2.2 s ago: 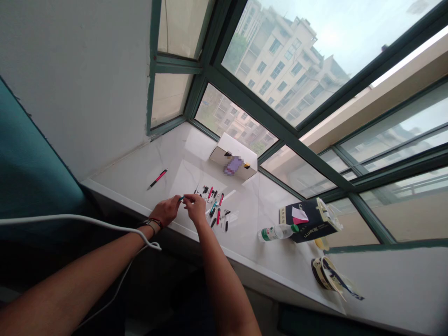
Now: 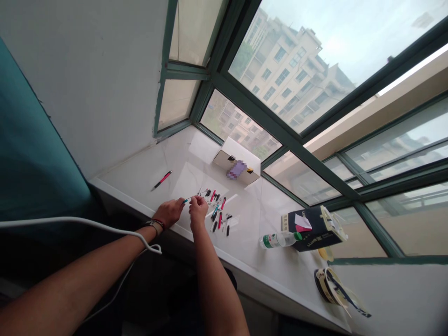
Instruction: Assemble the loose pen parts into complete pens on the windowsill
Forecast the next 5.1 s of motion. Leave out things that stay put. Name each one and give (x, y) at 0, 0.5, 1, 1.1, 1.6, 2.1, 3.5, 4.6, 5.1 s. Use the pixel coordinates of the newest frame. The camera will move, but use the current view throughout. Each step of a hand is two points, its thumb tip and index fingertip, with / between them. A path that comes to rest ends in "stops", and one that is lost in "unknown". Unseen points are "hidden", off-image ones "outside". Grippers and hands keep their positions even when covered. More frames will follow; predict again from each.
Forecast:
right hand: (193, 197)/(193, 198) (190, 202)/(189, 203) (230, 217)/(234, 216) (229, 217)/(232, 215) (230, 209)/(226, 208) (218, 202)/(216, 201) (222, 198)/(221, 196) (217, 194)/(220, 194) (221, 197)/(223, 195)

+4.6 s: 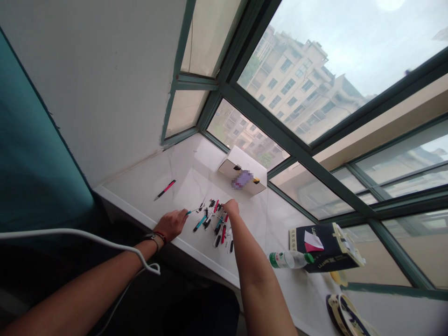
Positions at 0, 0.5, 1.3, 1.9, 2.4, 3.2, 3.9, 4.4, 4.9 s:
black pen grip sleeve: hidden hidden hidden (206, 206) (202, 209) (207, 208) (202, 208) (205, 207) (195, 214)
right hand: (221, 205)/(225, 205) (225, 209)/(228, 206) (223, 208)/(226, 206) (208, 203)/(207, 206) (207, 206)/(207, 208) (213, 209)/(214, 206) (208, 207)/(209, 204) (211, 204)/(214, 200) (197, 211)/(200, 209)

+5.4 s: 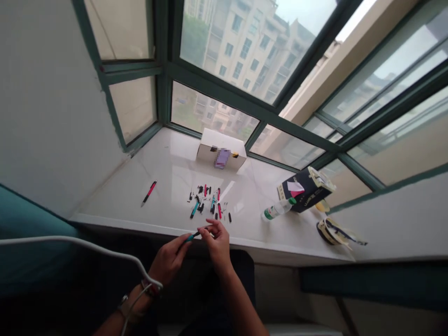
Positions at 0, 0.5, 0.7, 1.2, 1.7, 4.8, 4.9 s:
teal pen barrel: (190, 238) (201, 283) (207, 300) (200, 328) outside (200, 303) (200, 302)
black pen grip sleeve: (197, 233) (211, 277) (217, 294) (213, 322) outside (208, 286) (208, 285)
left hand: (189, 244)/(194, 234) (201, 296)/(202, 283) (206, 308)/(203, 308) outside/(196, 317) outside/(196, 334) unknown
right hand: (203, 229)/(207, 220) (214, 273)/(210, 256) (219, 285)/(211, 278) (215, 320)/(210, 306) outside/(211, 332) (210, 294)/(195, 282) (209, 294)/(196, 285)

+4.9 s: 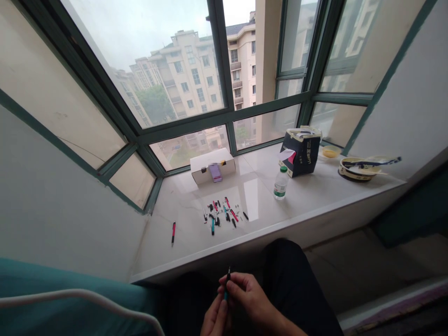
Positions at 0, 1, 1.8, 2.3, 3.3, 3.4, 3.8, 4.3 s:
teal pen barrel: (225, 295) (229, 298) (229, 288) (231, 293) (229, 282) (225, 276) (215, 240) (222, 234)
black pen grip sleeve: (228, 279) (232, 281) (232, 270) (233, 273) (233, 268) (229, 264) (219, 234) (225, 228)
right hand: (227, 285)/(221, 284) (228, 285)/(229, 281) (231, 276)/(224, 276) (231, 276)/(226, 278) (231, 274)/(228, 270) (233, 266)/(232, 263) (248, 236)/(248, 240) (239, 206)/(237, 202)

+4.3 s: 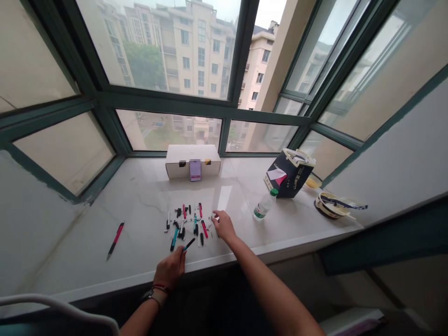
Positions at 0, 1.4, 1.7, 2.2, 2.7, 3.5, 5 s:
teal pen barrel: (184, 250) (189, 251) stops
black pen grip sleeve: (190, 243) (195, 247) (198, 248) stops
small silver pen tip: (212, 217) (209, 244) (207, 245) stops
left hand: (183, 254)/(183, 253) (188, 256)/(190, 249) (189, 257)/(193, 250) stops
right hand: (214, 219)/(212, 213) (212, 244)/(210, 243) (210, 246)/(209, 244) (208, 249)/(207, 246) (208, 250)/(208, 247) (207, 249)/(207, 249) (207, 245)/(210, 257)

